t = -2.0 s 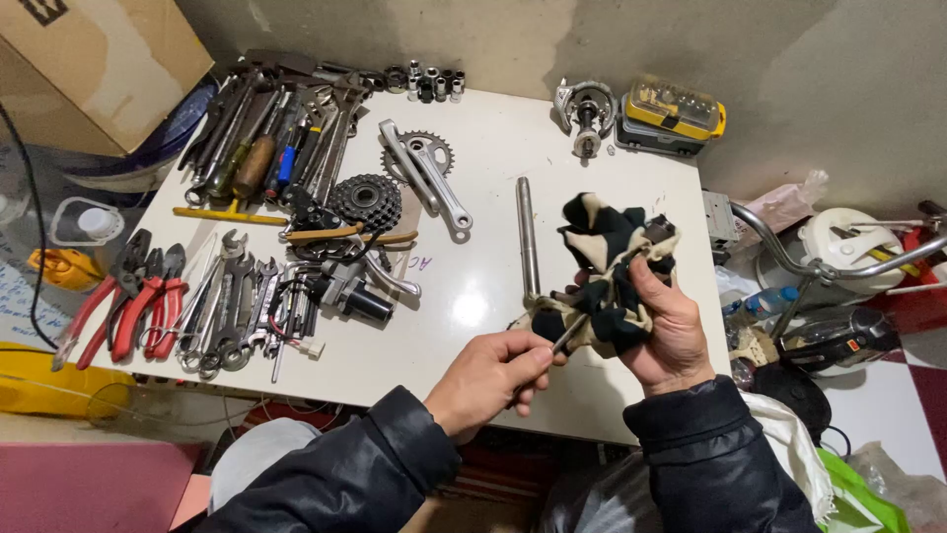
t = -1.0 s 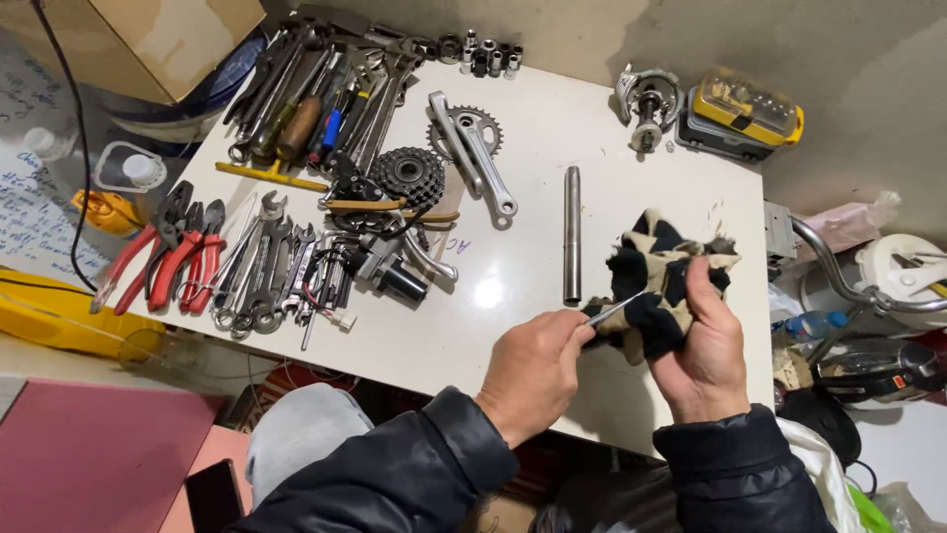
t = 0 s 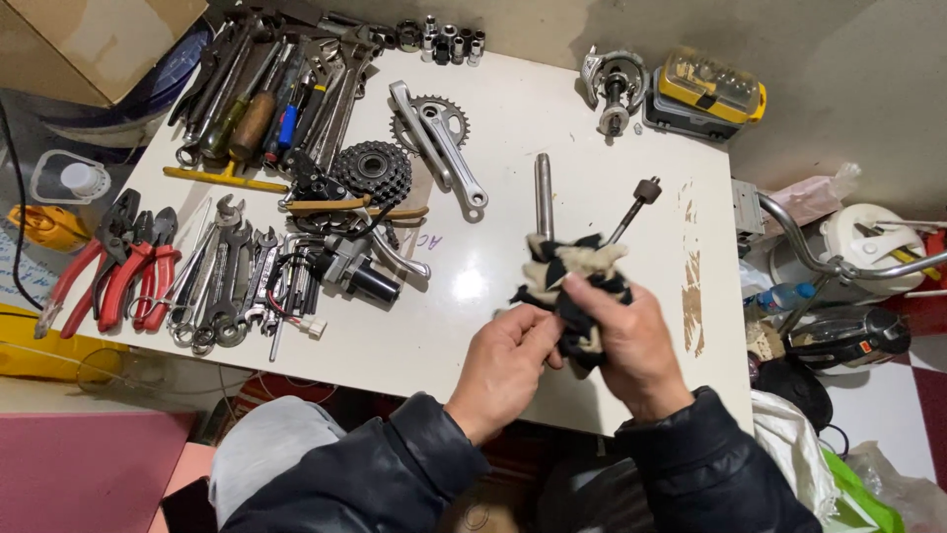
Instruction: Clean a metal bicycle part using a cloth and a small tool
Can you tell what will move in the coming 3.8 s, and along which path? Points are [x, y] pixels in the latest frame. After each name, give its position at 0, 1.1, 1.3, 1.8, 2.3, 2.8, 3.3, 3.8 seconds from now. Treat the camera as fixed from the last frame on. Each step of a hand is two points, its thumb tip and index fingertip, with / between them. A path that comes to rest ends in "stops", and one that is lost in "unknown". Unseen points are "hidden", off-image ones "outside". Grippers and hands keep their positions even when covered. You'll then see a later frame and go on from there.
black and beige striped cloth: [573, 287] [586, 285] [631, 274] [605, 277] [610, 278] [606, 279] [600, 278] [605, 290]
thin metal rod with dark end nut: [565, 303] [576, 316] [587, 328] [575, 323] [568, 319] stops
left hand: [561, 318]/[565, 343] [561, 316]/[561, 339] [573, 338]/[576, 361] [567, 326]/[571, 348] [567, 337]/[570, 317] [563, 335]/[572, 342] [559, 333]/[562, 331] [560, 333]/[567, 338]
right hand: [565, 280]/[549, 272] [590, 272]/[578, 281] [652, 236]/[629, 230] [607, 258]/[595, 249] [617, 250]/[604, 248] [614, 258]/[611, 236] [613, 263]/[597, 254] [613, 255]/[605, 246]

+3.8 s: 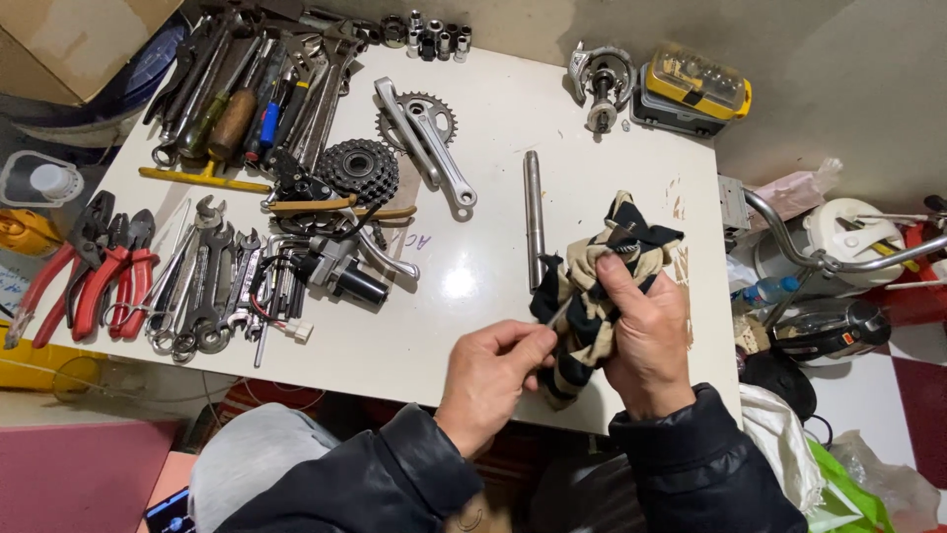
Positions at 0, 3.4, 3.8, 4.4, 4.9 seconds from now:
right hand: [602, 256]/[594, 246] [526, 364]/[540, 357] [606, 266]/[587, 254] [639, 237]/[600, 230] [634, 233]/[615, 235]

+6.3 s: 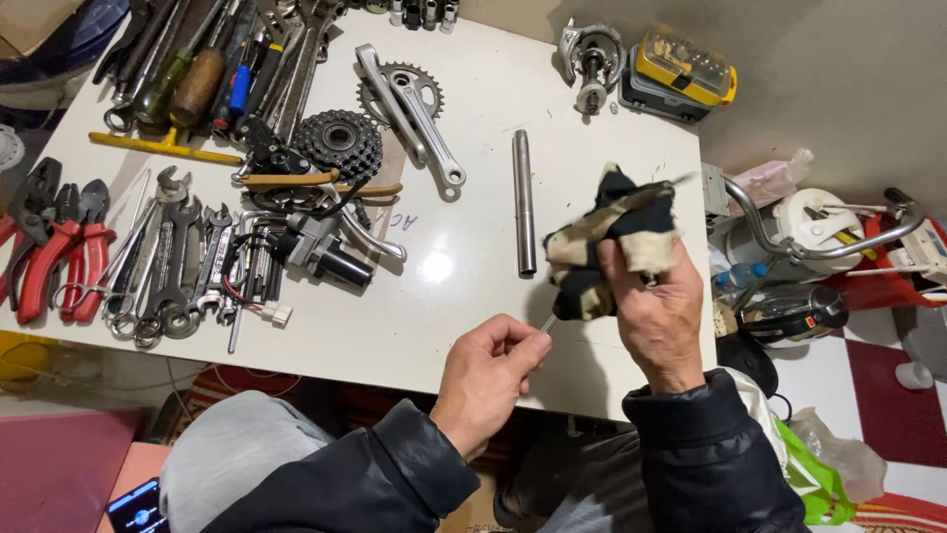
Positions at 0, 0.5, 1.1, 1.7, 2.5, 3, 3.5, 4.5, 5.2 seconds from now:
black and beige striped cloth: [613, 241] [631, 232] [635, 231] [644, 229] [619, 253] [628, 231] [640, 236] [649, 244] [595, 252]
thin metal rod with dark end nut: [546, 326] [562, 336] [565, 332] [567, 332] [569, 335] [559, 329] [550, 326] [555, 330] [538, 302]
left hand: [546, 339]/[544, 353] [553, 343]/[563, 367] [555, 338]/[565, 359] [561, 341]/[571, 363] [562, 344]/[571, 362] [554, 333]/[571, 354] [547, 330]/[566, 347] [552, 337]/[566, 357] [539, 318]/[541, 314]
right hand: [607, 247]/[614, 225] [624, 252]/[630, 245] [616, 264]/[634, 225] [640, 251]/[645, 227] [631, 246]/[630, 218] [622, 254]/[619, 253] [667, 241]/[655, 203] [678, 223]/[653, 196] [631, 243]/[592, 216]

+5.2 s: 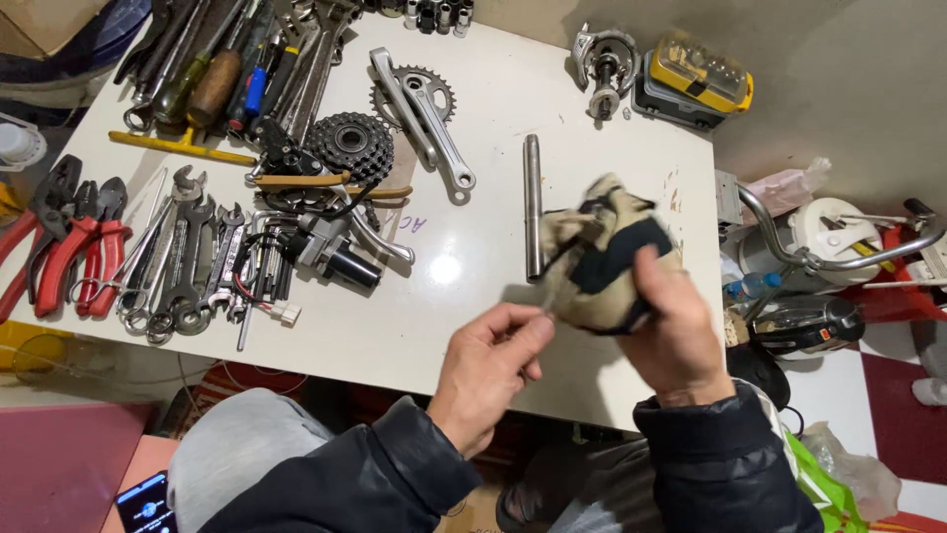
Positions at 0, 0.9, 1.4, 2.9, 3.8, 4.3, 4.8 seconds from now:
black and beige striped cloth: [607, 259] [604, 269] [608, 265] [621, 267] [630, 263] [634, 252] [637, 247]
thin metal rod with dark end nut: [547, 308] [572, 323] [572, 322] [577, 323] [549, 303] [570, 332] [569, 324]
left hand: [548, 324]/[550, 320] [574, 336]/[571, 345] [574, 336]/[572, 345] [575, 329]/[584, 350] [553, 316]/[555, 323] [573, 345]/[565, 358] [566, 335]/[575, 355]
right hand: [643, 251]/[604, 222] [619, 263]/[605, 221] [630, 261]/[615, 221] [634, 257]/[626, 210] [636, 242]/[632, 218] [607, 250]/[602, 223] [672, 229]/[645, 201]

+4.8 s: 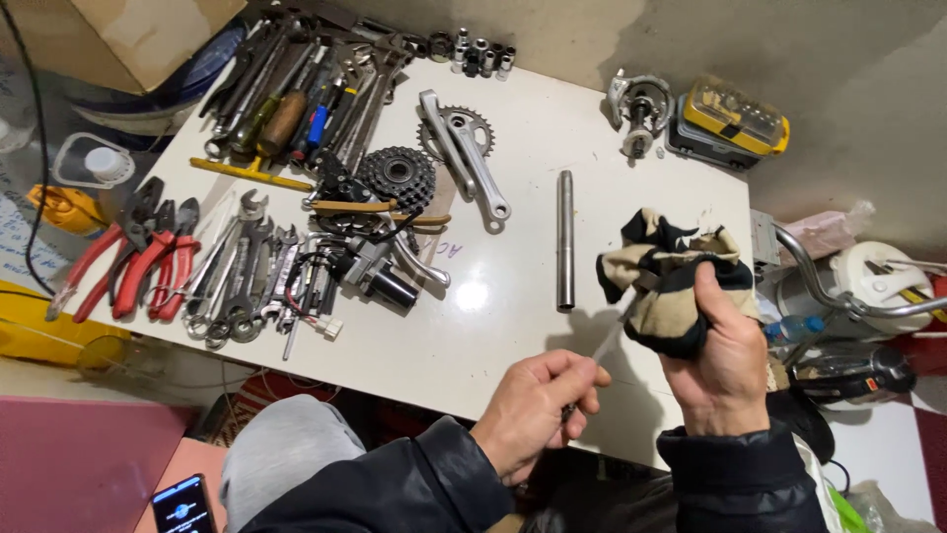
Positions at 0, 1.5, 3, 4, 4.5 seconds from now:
black and beige striped cloth: [669, 281] [689, 286] [664, 292] stops
right hand: [704, 266]/[677, 238] [713, 268]/[698, 246] [632, 283]/[617, 290] [640, 289]/[631, 263] [672, 279]/[674, 253]

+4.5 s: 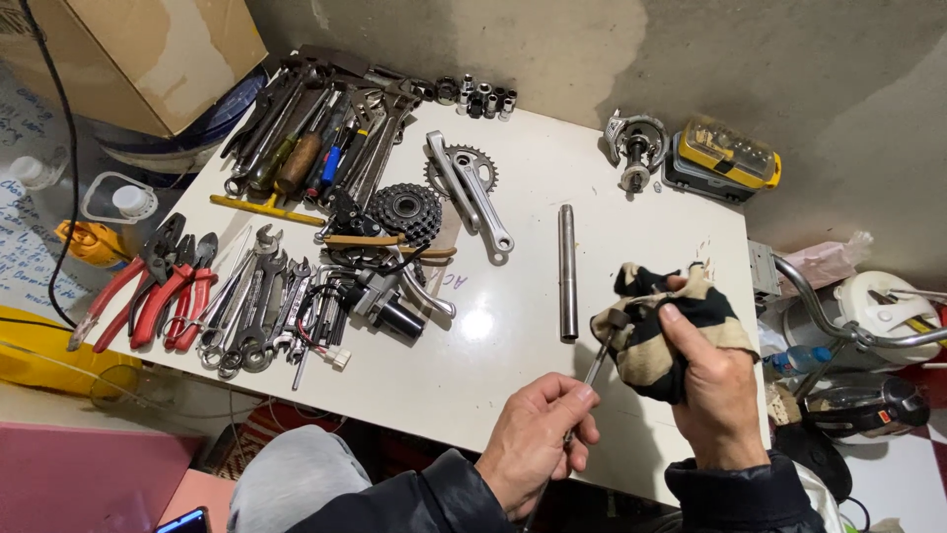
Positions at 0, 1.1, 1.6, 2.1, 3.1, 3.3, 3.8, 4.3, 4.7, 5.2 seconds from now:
black and beige striped cloth: [666, 326] [661, 327] [643, 323] [657, 330] [642, 351] [672, 328] [641, 349] [650, 345] [653, 334] [643, 351]
left hand: [591, 388]/[595, 407] [586, 381]/[591, 397] [587, 379]/[586, 393] [595, 386]/[601, 403] [595, 391]/[599, 412] [578, 375]/[594, 403] [602, 397]/[597, 408] [594, 391]/[605, 412] [588, 383]/[606, 410] [598, 396]/[598, 411]
right hand: [667, 309]/[669, 284] [674, 309]/[665, 280] [630, 342]/[631, 314] [650, 314]/[636, 289] [653, 314]/[633, 314] [694, 305]/[671, 274] [654, 313]/[645, 312] [624, 328]/[616, 320] [659, 318]/[640, 293] [648, 311]/[639, 312]

